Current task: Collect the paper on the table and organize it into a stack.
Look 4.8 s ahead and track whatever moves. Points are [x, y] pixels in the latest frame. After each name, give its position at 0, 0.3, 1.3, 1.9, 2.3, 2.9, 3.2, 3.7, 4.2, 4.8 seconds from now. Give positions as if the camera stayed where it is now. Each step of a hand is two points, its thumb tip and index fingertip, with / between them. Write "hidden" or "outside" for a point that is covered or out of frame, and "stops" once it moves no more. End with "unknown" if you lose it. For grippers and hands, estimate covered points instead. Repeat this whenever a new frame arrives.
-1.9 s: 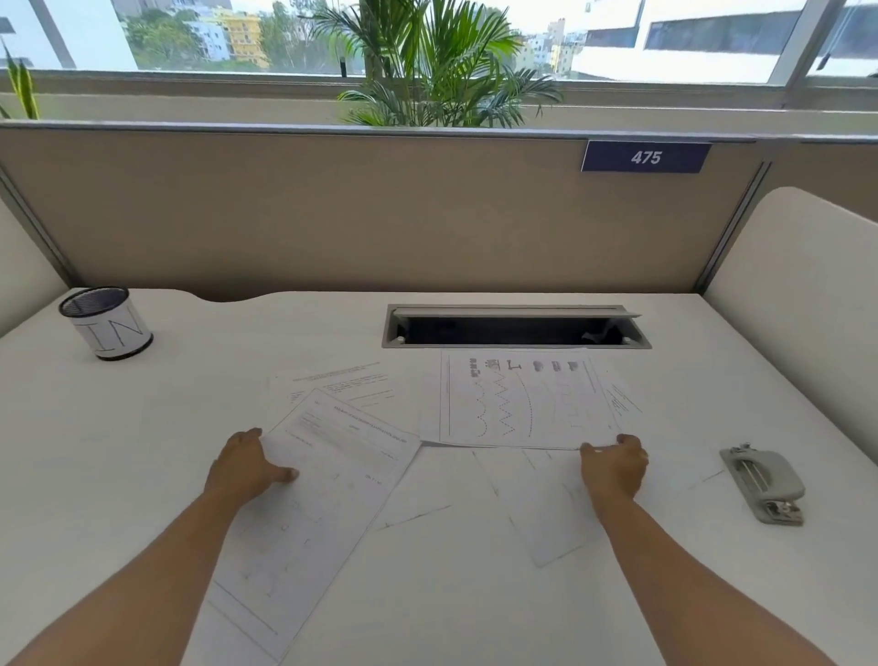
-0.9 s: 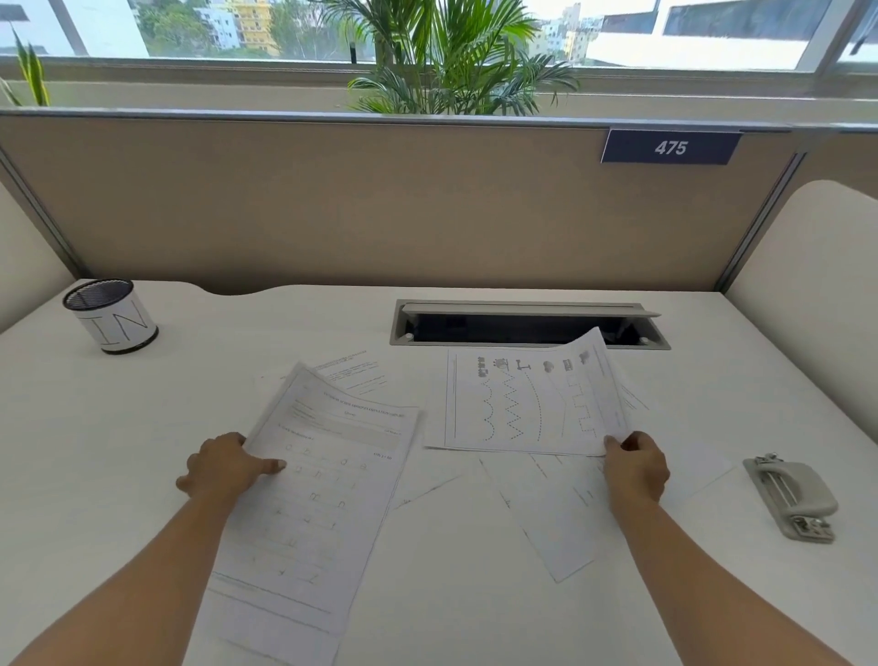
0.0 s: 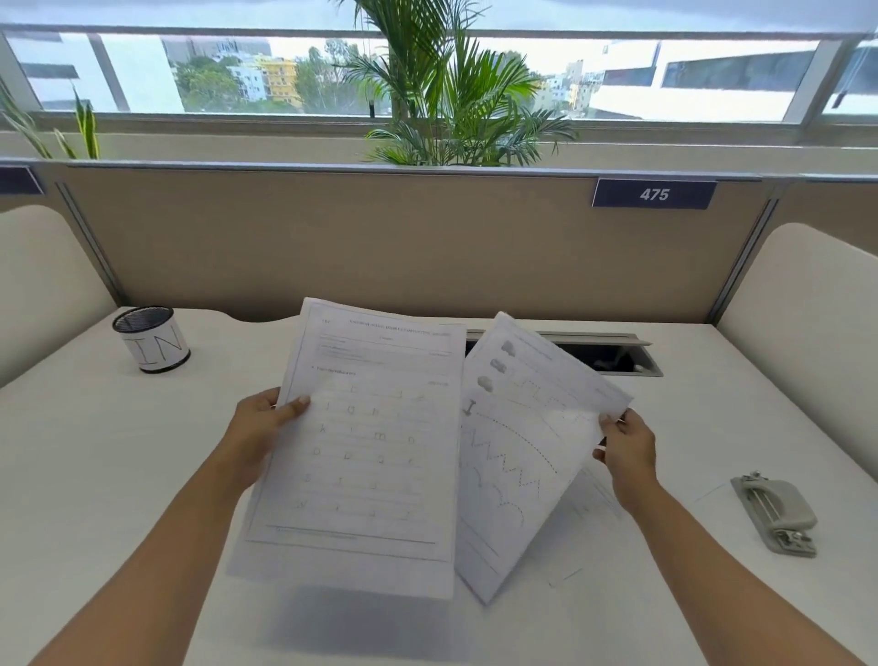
letter worksheet (top sheet of paper stack): [359, 446] [420, 456] [444, 480] [488, 471] [480, 477] [473, 475] [470, 479] [454, 456] [454, 443] [430, 456]
worksheet with zigzag patterns: [521, 446] [536, 497] hidden hidden hidden hidden hidden hidden hidden hidden
printed text sheet: [362, 399] [362, 399] [362, 399] [362, 399] [342, 471] [337, 471] [338, 476] [330, 439] [371, 400] hidden
left hand: [311, 396]/[314, 394] [357, 402]/[366, 406] [374, 436]/[378, 430] [345, 511]/[333, 472] [330, 475]/[294, 474] [325, 490]/[278, 483] [313, 494]/[282, 486] [301, 458]/[307, 446] [373, 469]/[390, 459] [367, 473]/[372, 453]
right hand: [605, 415]/[598, 407] [569, 408]/[560, 399] [501, 458]/[494, 446] [540, 454]/[535, 439] [531, 459]/[526, 446] [522, 457]/[518, 444] [520, 460]/[516, 447] [510, 447]/[503, 432] [518, 442]/[512, 428] [525, 455]/[535, 438]

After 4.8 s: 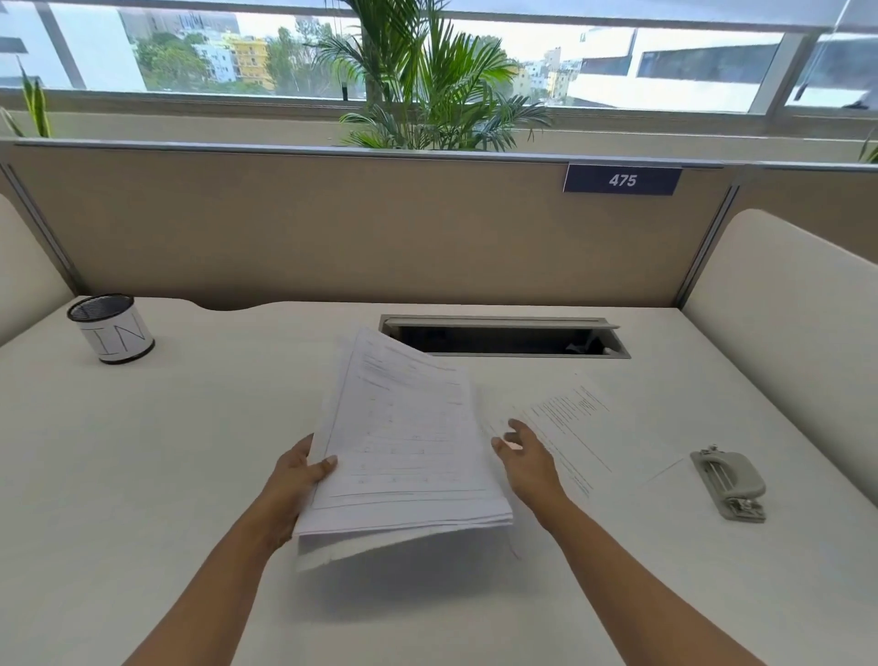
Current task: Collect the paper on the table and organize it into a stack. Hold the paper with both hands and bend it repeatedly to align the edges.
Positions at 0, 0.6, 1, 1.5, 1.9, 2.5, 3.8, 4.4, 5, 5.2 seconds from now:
letter worksheet (top sheet of paper stack): [401, 439] [377, 432] [395, 435] [467, 422] [508, 427] [481, 464] [460, 442] [444, 413] [450, 392] [449, 394]
printed text sheet: [576, 446] [495, 423] [491, 435] [447, 434] [414, 433] [389, 507] hidden hidden hidden hidden
left hand: [339, 458]/[343, 438] [312, 458]/[315, 437] [329, 463]/[333, 440] [384, 447]/[381, 439] [396, 478]/[382, 456] [395, 468]/[371, 453] [393, 445]/[405, 424] [393, 409]/[396, 387] [413, 395]/[407, 366] [413, 392]/[407, 367]
right hand: [495, 436]/[506, 419] [482, 495]/[479, 457] [498, 457]/[484, 452] [518, 448]/[520, 432] [556, 455]/[558, 441] [531, 471]/[536, 461] [510, 444]/[510, 439] [489, 415]/[490, 402] [487, 388]/[500, 375] [484, 389]/[493, 377]

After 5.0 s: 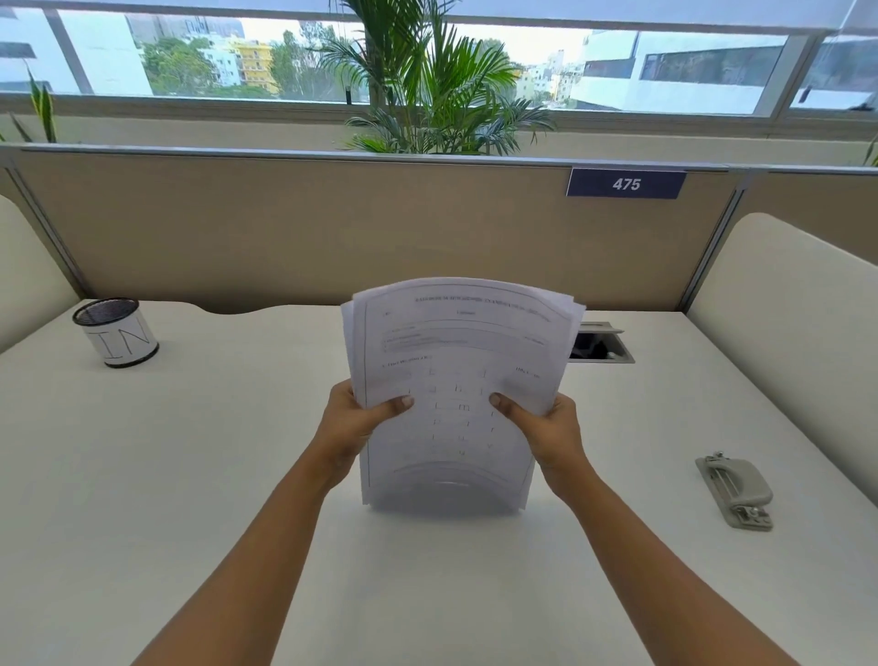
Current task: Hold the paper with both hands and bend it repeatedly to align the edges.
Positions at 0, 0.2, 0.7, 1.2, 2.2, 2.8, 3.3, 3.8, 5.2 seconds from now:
letter worksheet (top sheet of paper stack): [453, 398] [452, 400] [449, 402] [447, 399] [455, 403] [422, 356] [457, 383] [449, 394] [439, 410]
left hand: [415, 401]/[410, 371] [416, 398]/[410, 373] [411, 399]/[409, 380] [403, 398]/[403, 384] [411, 415]/[411, 403] [397, 394]/[386, 367] [346, 404]/[344, 384] [367, 420]/[362, 397] [361, 414]/[360, 400]
right hand: [490, 394]/[504, 381] [487, 395]/[496, 383] [484, 400]/[495, 388] [486, 399]/[494, 385] [485, 429]/[497, 410] [492, 439]/[491, 416] [535, 425]/[540, 407] [530, 412]/[533, 395] [535, 437]/[547, 419]

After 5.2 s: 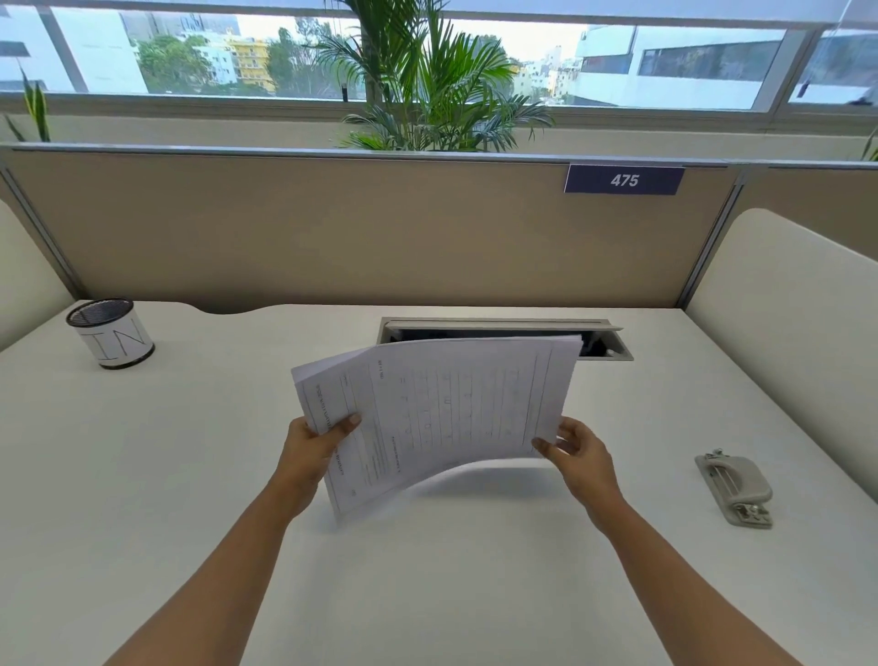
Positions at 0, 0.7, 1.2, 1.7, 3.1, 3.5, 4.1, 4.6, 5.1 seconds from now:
letter worksheet (top sheet of paper stack): [436, 409] [434, 375] [459, 362] [436, 360] [434, 372] [398, 345] [429, 356] [445, 405] [448, 411]
left hand: [358, 414]/[356, 401] [375, 420]/[363, 400] [373, 431]/[374, 408] [392, 384]/[386, 367] [392, 381]/[391, 373] [363, 376]/[354, 351] [346, 380]/[329, 353] [362, 423]/[353, 391] [372, 423]/[361, 396]
right hand: [534, 436]/[546, 418] [492, 416]/[488, 403] [527, 392]/[523, 371] [509, 374]/[504, 364] [501, 403]/[500, 398] [512, 426]/[506, 417] [513, 412]/[514, 391] [532, 411]/[533, 397] [527, 422]/[532, 404]

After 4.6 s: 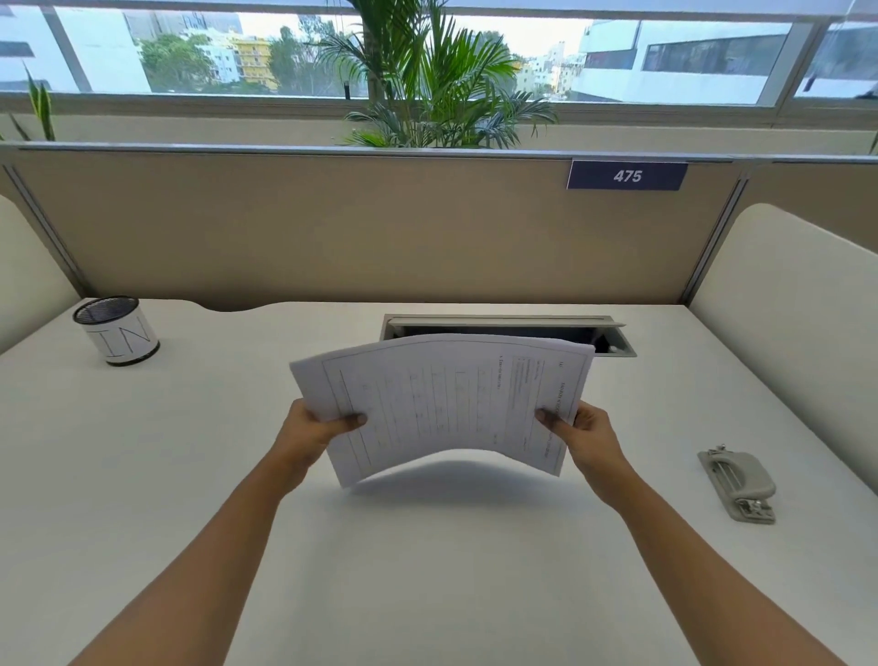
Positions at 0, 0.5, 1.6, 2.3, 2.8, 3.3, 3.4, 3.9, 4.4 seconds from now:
letter worksheet (top sheet of paper stack): [447, 401] [450, 407] [453, 412] [435, 404] [448, 423] [489, 430] [494, 434] [516, 442] [508, 488]
left hand: [365, 418]/[356, 387] [375, 418]/[364, 392] [371, 408]/[363, 390] [385, 431]/[370, 419] [406, 458]/[390, 446] [398, 470]/[391, 454] [405, 469]/[399, 455] [440, 414]/[438, 414] [507, 378]/[503, 367]
right hand: [534, 407]/[535, 393] [529, 418]/[534, 400] [532, 420]/[539, 403] [498, 449]/[496, 450] [506, 463]/[495, 454] [550, 466]/[537, 458] [561, 466]/[548, 458] [589, 477]/[591, 488] [580, 407]/[578, 382]

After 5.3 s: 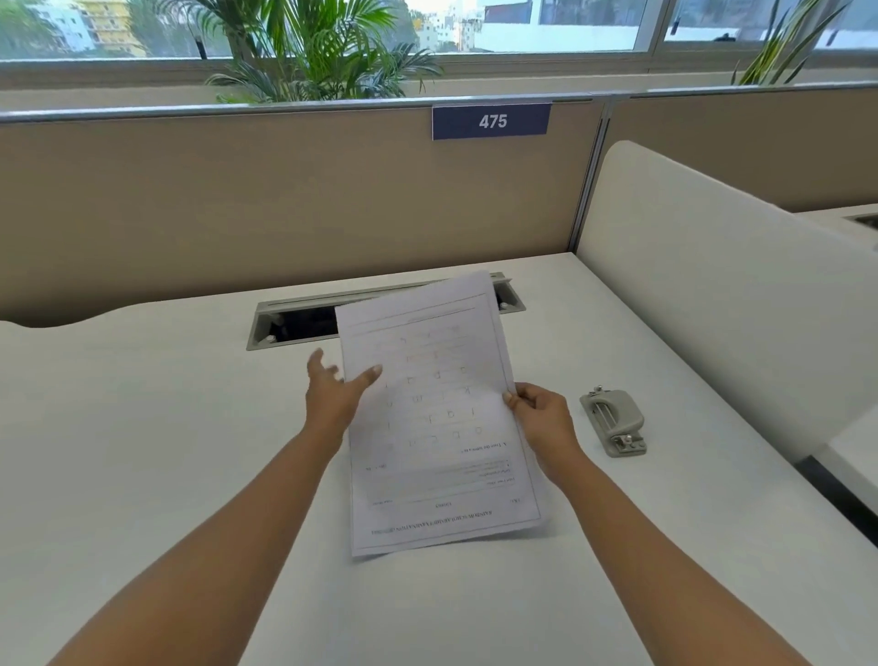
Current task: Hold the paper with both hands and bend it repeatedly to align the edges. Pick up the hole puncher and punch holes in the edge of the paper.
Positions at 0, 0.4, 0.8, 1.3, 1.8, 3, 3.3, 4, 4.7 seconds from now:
letter worksheet (top sheet of paper stack): [434, 412] [444, 414] [443, 426] [447, 431] [447, 432] [297, 467] [276, 460] [288, 453] [298, 447]
gray hole puncher: [613, 420] [613, 420] [613, 420] [613, 420] [609, 422] [427, 441] [408, 438] [403, 434] [403, 418]
left hand: [381, 365]/[324, 349] [398, 387]/[398, 387] [401, 401]/[399, 400] [405, 404]/[400, 403] [405, 405]/[402, 403] [238, 448]/[239, 442] [216, 439]/[218, 436] [234, 426]/[240, 425] [248, 425]/[250, 423]
right hand: [505, 394]/[500, 386] [512, 399]/[506, 392] [511, 402]/[504, 399] [604, 388]/[625, 381] [609, 398]/[614, 414] [442, 421]/[437, 430] [424, 419]/[420, 427] [414, 420]/[410, 426] [408, 401]/[410, 406]

